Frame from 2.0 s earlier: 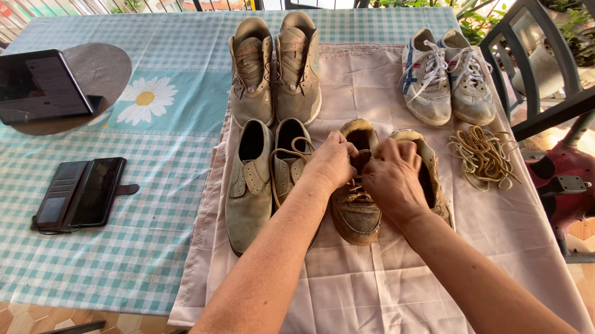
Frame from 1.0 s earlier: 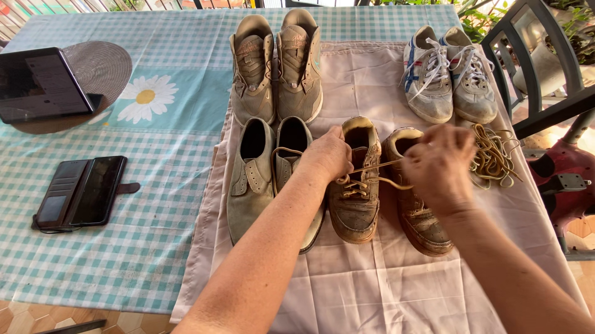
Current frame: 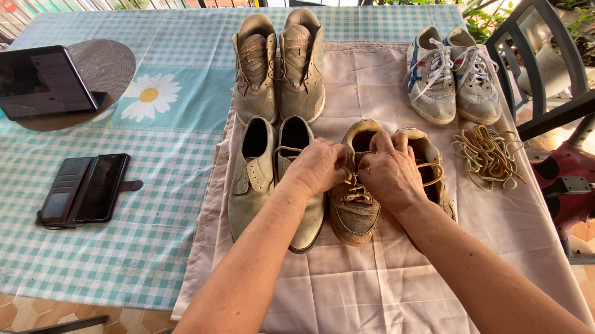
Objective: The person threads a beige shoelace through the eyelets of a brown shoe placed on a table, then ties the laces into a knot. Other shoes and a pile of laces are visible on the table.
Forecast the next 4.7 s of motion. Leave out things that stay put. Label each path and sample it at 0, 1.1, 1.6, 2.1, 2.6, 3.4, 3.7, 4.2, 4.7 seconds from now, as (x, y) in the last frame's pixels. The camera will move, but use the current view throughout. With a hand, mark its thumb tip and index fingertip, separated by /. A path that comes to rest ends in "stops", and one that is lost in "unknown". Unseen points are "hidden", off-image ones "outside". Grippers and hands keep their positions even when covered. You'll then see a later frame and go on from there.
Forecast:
beige shoelace: (356, 188) (374, 179) (359, 186) (357, 188) (358, 188) (369, 183) (372, 184) (358, 193) (361, 191)
left hand: (347, 173)/(347, 159) (350, 171)/(352, 144) (347, 174)/(357, 169) (349, 169)/(360, 161) (351, 170)/(363, 164) (348, 182)/(359, 167) (352, 189)/(362, 177) (345, 181)/(356, 166) (354, 176)/(353, 169)
right hand: (361, 175)/(362, 175) (430, 148)/(434, 153) (357, 171)/(359, 168) (356, 174)/(360, 168) (358, 170)/(365, 168) (390, 163)/(388, 162) (409, 183)/(403, 183) (363, 182)/(364, 175) (370, 185)/(377, 186)

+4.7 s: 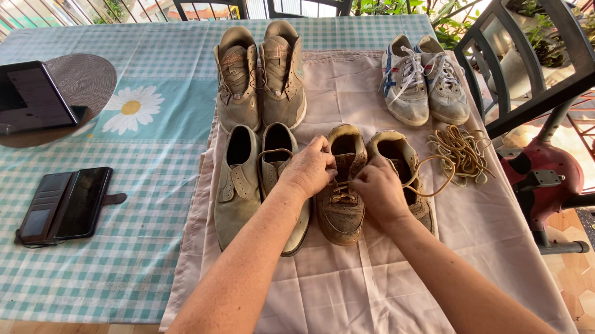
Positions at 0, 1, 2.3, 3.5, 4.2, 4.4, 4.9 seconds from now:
beige shoelace: (344, 189) (343, 189) (343, 190) (353, 187) (349, 189) (360, 186) (341, 193)
left hand: (336, 176)/(335, 169) (335, 165)/(338, 170) (336, 157)/(338, 147) (333, 171)/(338, 145) (335, 176)/(338, 149) (336, 176)/(339, 147) (341, 177)/(341, 146)
right hand: (352, 183)/(359, 184) (347, 161)/(351, 164) (349, 178)/(349, 176) (372, 166)/(367, 157) (371, 180)/(374, 185) (409, 160)/(419, 164) (344, 182)/(347, 180)

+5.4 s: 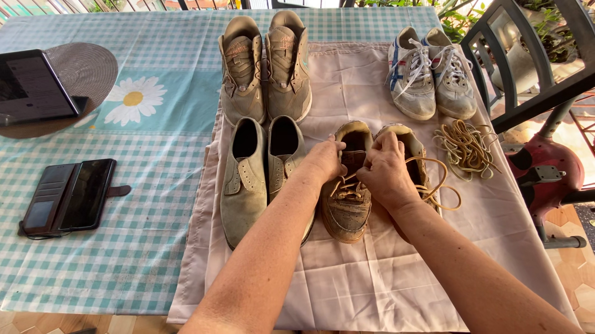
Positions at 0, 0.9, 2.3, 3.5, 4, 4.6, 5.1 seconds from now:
left hand: (343, 174)/(344, 145) (338, 172)/(344, 165) (329, 187)/(347, 157) (338, 163)/(340, 149) (339, 161)/(339, 152) (336, 161)/(338, 157) (336, 177)/(345, 169)
right hand: (363, 173)/(369, 170) (344, 172)/(353, 172) (343, 176)/(349, 176) (340, 177)/(344, 173) (338, 177)/(346, 172) (342, 178)/(346, 174) (346, 182)/(348, 176)

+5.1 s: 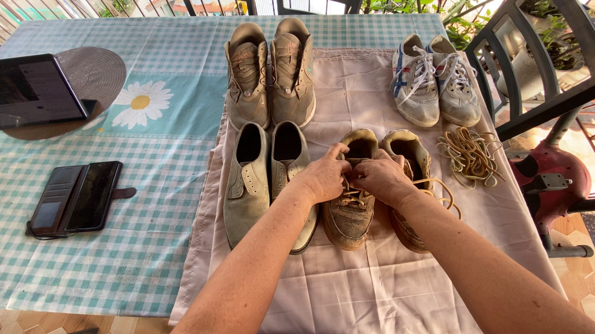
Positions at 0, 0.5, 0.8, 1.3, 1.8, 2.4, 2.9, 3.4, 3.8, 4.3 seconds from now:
left hand: (341, 181)/(350, 173) (345, 172)/(348, 159) (344, 178)/(342, 160) (341, 188)/(336, 185) (334, 184)/(326, 189) (359, 204)/(334, 187) (329, 181)/(351, 159) (342, 186)/(352, 181) (341, 184)/(348, 178) (343, 202)/(349, 179)

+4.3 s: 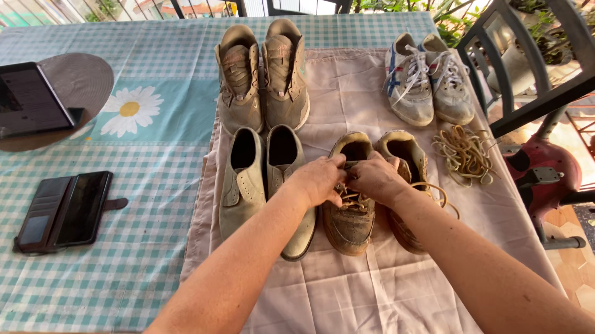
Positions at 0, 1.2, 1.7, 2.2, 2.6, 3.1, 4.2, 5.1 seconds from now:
left hand: (339, 206)/(344, 183) (341, 209)/(344, 167) (337, 192)/(332, 197) (334, 187)/(330, 199) (345, 179)/(322, 190) (335, 182)/(328, 179) (340, 186)/(322, 178) (338, 194)/(341, 177)
right hand: (345, 185)/(347, 182) (351, 196)/(348, 189) (346, 194)/(345, 189) (350, 197)/(349, 192) (348, 197)/(337, 188) (342, 188)/(345, 187) (350, 191)/(349, 188) (345, 192)/(345, 186)

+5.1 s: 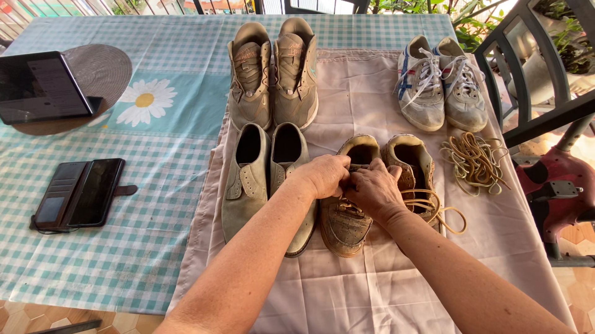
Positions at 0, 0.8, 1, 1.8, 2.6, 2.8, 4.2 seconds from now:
left hand: (338, 194)/(342, 178) (336, 203)/(331, 189) (339, 193)/(335, 189) (332, 192)/(328, 194) (335, 194)/(336, 195) (335, 192)/(330, 192) (340, 194)/(334, 195)
right hand: (346, 192)/(347, 187) (348, 194)/(346, 185) (348, 187)/(347, 186) (339, 185)/(346, 186) (340, 188)/(348, 190) (355, 197)/(356, 193) (358, 194)/(343, 191)

